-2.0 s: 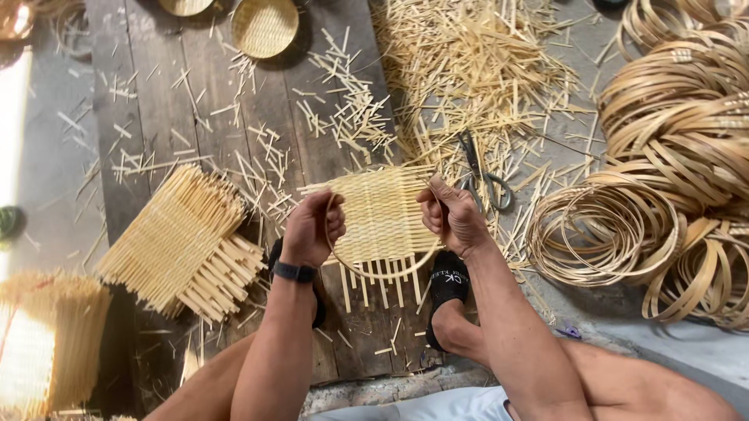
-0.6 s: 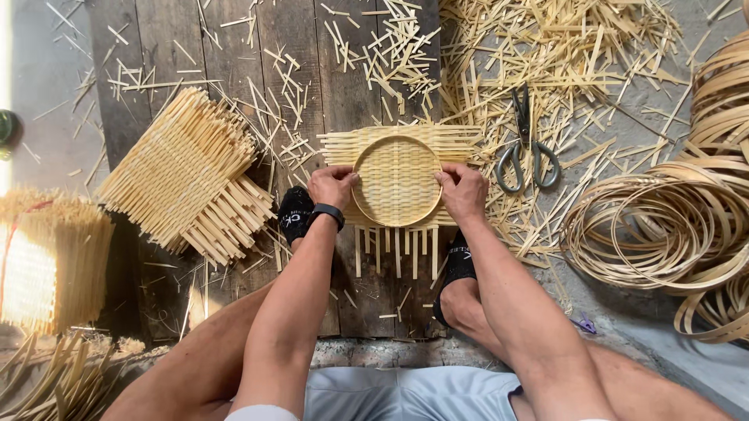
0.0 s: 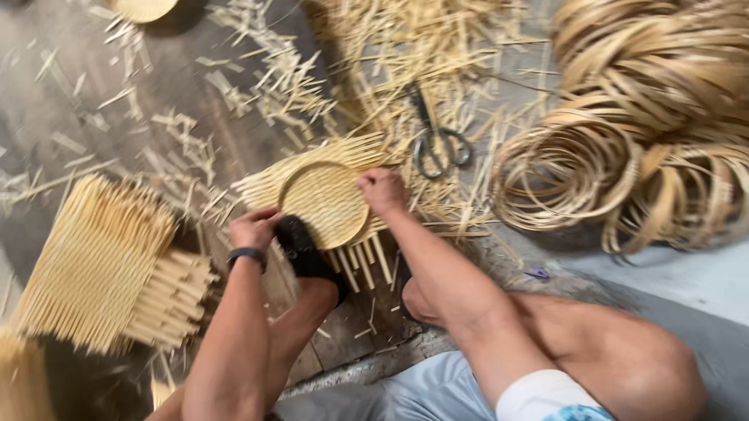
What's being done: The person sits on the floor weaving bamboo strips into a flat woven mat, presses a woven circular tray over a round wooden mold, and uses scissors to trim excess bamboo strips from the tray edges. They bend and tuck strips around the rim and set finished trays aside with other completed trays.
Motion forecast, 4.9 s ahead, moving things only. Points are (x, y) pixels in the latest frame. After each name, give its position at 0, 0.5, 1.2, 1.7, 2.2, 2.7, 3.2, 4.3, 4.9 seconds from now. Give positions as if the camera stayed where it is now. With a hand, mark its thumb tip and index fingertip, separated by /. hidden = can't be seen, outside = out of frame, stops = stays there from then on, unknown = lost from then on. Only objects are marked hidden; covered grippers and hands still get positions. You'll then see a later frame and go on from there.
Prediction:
thin bamboo hoop: (324, 205) (322, 204) (336, 204) (342, 211) (339, 217) (336, 210) (337, 210) (336, 199) (311, 170)
woven bamboo mat (tray body): (324, 205) (324, 205) (337, 195) (343, 203) (338, 219) (337, 212) (338, 212) (337, 199) (319, 167)
left hand: (283, 210)/(276, 206) (282, 213)/(276, 212) (314, 165)/(317, 159) (316, 172)/(318, 162) (316, 170)/(318, 166) (322, 160)/(320, 168) (325, 158)/(325, 170) (318, 176)/(288, 154) (320, 201)/(323, 193)
right hand: (354, 178)/(359, 178) (354, 180)/(359, 179) (319, 250)/(301, 216) (321, 254)/(303, 223) (322, 179)/(318, 166) (325, 162)/(325, 165) (344, 151)/(350, 176) (337, 155)/(344, 136) (435, 167)/(444, 158)

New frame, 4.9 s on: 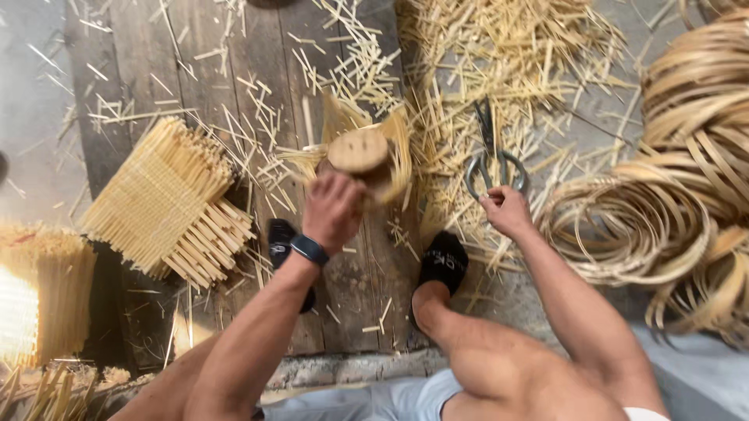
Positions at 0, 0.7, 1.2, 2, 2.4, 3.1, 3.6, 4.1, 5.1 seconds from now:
thin bamboo hoop: (357, 166) (366, 190) (368, 195) (379, 195) (380, 197) (384, 199) (377, 203) stops
woven bamboo mat (tray body): (365, 166) (366, 188) (367, 193) (378, 193) (380, 193) (385, 196) (378, 199) stops
round wooden mold: (358, 158) (371, 190) (373, 196) (384, 196) (385, 195) (390, 200) (383, 205) stops
large metal scissors: (493, 156) (494, 200) (430, 223) (443, 213) (463, 197) (438, 180) (440, 186) (450, 189) (434, 184)
left hand: (357, 197)/(362, 190) (391, 212)/(366, 167) (390, 218)/(364, 173) (397, 223)/(385, 173) (412, 210)/(377, 175) (404, 224)/(400, 186) (388, 228)/(395, 188) (392, 231)/(393, 180) (382, 231)/(395, 182)
right hand: (476, 194)/(488, 187) (475, 213)/(487, 220) (424, 208)/(420, 216) (438, 228)/(463, 215) (467, 214)/(492, 199) (447, 186)/(460, 180) (458, 175)/(460, 177) (463, 183)/(472, 186) (444, 182)/(459, 178)

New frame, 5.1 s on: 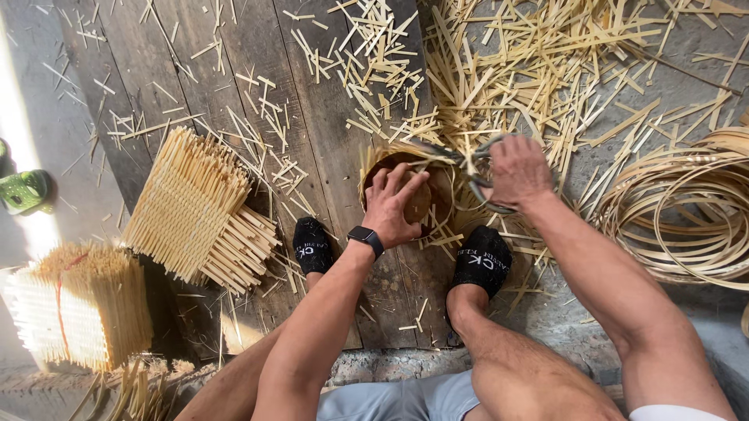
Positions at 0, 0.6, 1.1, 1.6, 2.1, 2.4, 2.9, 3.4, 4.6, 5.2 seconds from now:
thin bamboo hoop: (406, 194) (404, 193) (403, 193) (403, 194) (402, 193) (405, 194) (404, 192) (404, 194) (420, 195) (421, 189)
woven bamboo mat (tray body): (406, 193) (404, 193) (403, 193) (403, 194) (402, 193) (405, 194) (404, 192) (404, 194) (420, 195) (421, 189)
large metal scissors: (470, 167) (469, 174) (472, 174) (475, 171) (476, 169) (474, 170) (518, 174) (557, 101) (535, 113) (535, 113)
left hand: (412, 226)/(423, 171) (423, 215)/(405, 159) (425, 213)/(411, 162) (428, 216)/(416, 164) (422, 222)/(421, 169) (426, 226)/(425, 172) (419, 228)/(424, 176) (410, 198)/(394, 156) (378, 174)/(372, 168) (379, 186)/(386, 187)
right hand: (483, 164)/(502, 157) (492, 158)/(496, 160) (497, 162)/(501, 163) (496, 157)/(504, 160) (495, 149)/(505, 158) (483, 170)/(500, 157) (508, 190)/(535, 191) (541, 119)/(566, 118) (452, 199)/(453, 198) (458, 202)/(452, 203)

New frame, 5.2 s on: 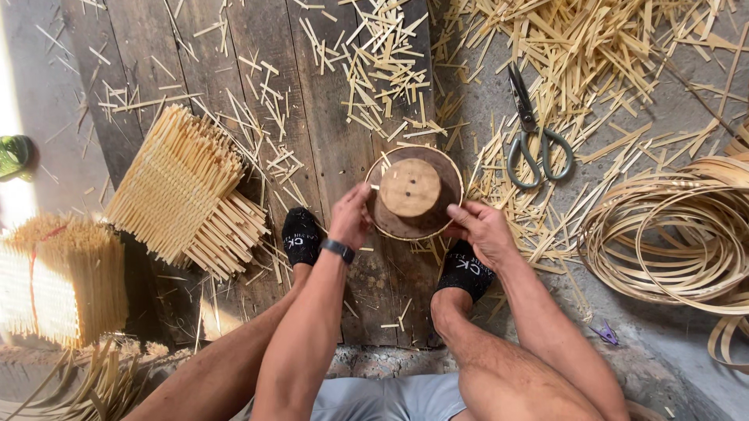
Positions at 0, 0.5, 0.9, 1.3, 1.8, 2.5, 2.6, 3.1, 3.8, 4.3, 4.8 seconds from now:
thin bamboo hoop: (414, 192) (415, 189) (421, 196) (409, 172) (379, 225) hidden hidden hidden hidden hidden hidden
woven bamboo mat (tray body): (414, 192) (415, 189) (421, 192) (409, 166) (379, 225) hidden hidden hidden hidden hidden hidden
round wooden mold: (412, 191) (415, 191) (421, 214) (416, 188) (457, 205) (408, 189) (392, 181) (394, 176) hidden hidden hidden
woven bamboo mat: hidden hidden hidden hidden (167, 178) (167, 178) (167, 178) (165, 174) (377, 174) (383, 186) (385, 190)
left hand: (373, 185)/(379, 187) (393, 208)/(396, 210) (386, 217)/(382, 196) (396, 175)/(398, 157) (343, 207)/(344, 201) (374, 169)/(372, 161) (346, 172)/(343, 160) (227, 172)/(226, 170) (423, 230)/(429, 222) (378, 217)/(406, 179) (385, 242)/(403, 189)
right hand: (450, 208)/(444, 208) (442, 215)/(439, 218) (424, 219)/(425, 195) (399, 206)/(406, 192) (473, 224)/(457, 191) (449, 183)/(428, 182) (423, 188)/(420, 184) (428, 189)/(424, 185) (448, 177)/(438, 177) (435, 192)/(439, 185) (434, 196)/(439, 186)

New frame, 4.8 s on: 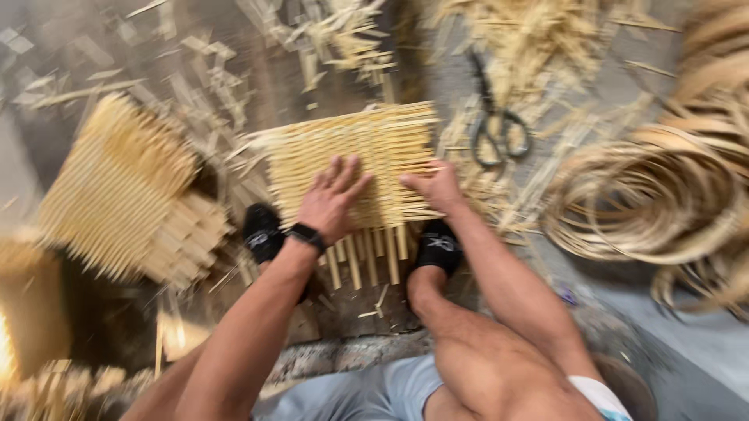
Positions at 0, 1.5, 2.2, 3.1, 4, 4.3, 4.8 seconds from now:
thin bamboo hoop: hidden (685, 265) (534, 294) (395, 279) (359, 192) (358, 168) (358, 166)
left hand: (356, 227)/(370, 172) (551, 279)/(569, 242) (480, 224)/(485, 235) (329, 168)/(351, 217) (289, 135)/(292, 165) (300, 154)/(297, 152) (309, 169)/(302, 163)
right hand: (400, 177)/(404, 168) (729, 243)/(714, 239) (538, 256)/(552, 237) (352, 220)/(367, 209) (418, 131)/(407, 158) (407, 154)/(411, 147) (402, 158)/(404, 148)

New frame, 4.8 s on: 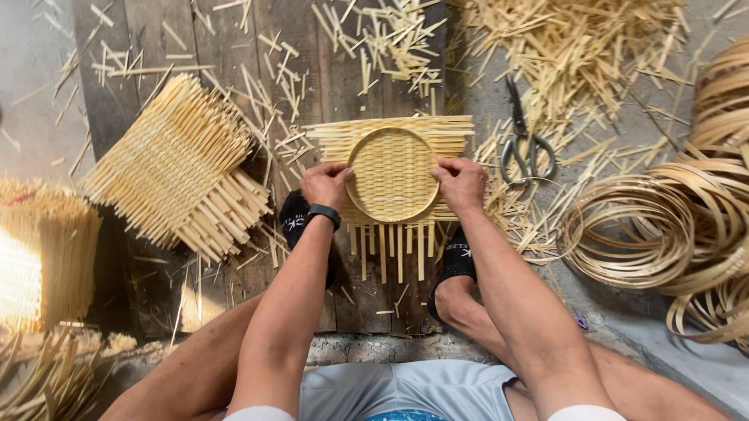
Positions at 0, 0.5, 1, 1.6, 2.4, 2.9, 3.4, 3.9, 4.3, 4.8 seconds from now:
woven bamboo mat: (393, 175) (393, 175) (393, 175) (393, 175) (409, 171) (411, 170) (406, 163) (401, 162) (395, 176) (395, 175)
thin bamboo hoop: (393, 174) (385, 181) (388, 183) (387, 187) (398, 190) (398, 188) (402, 184) (405, 179) (398, 184) (395, 185)
left hand: (348, 172)/(342, 165) (344, 179)/(338, 175) (346, 181)/(340, 176) (346, 182)/(339, 174) (387, 146)/(388, 135) (389, 144)/(390, 133) (392, 143)/(394, 134) (393, 136)/(394, 127) (391, 134)/(388, 138) (392, 133)/(382, 148)
right hand: (435, 172)/(439, 163) (424, 169)/(428, 168) (427, 170)/(430, 169) (407, 187)/(428, 161) (364, 236)/(363, 191) (366, 234)/(366, 189) (372, 215)/(370, 185) (381, 216)/(382, 194) (400, 139)/(406, 141) (411, 128)/(417, 159)

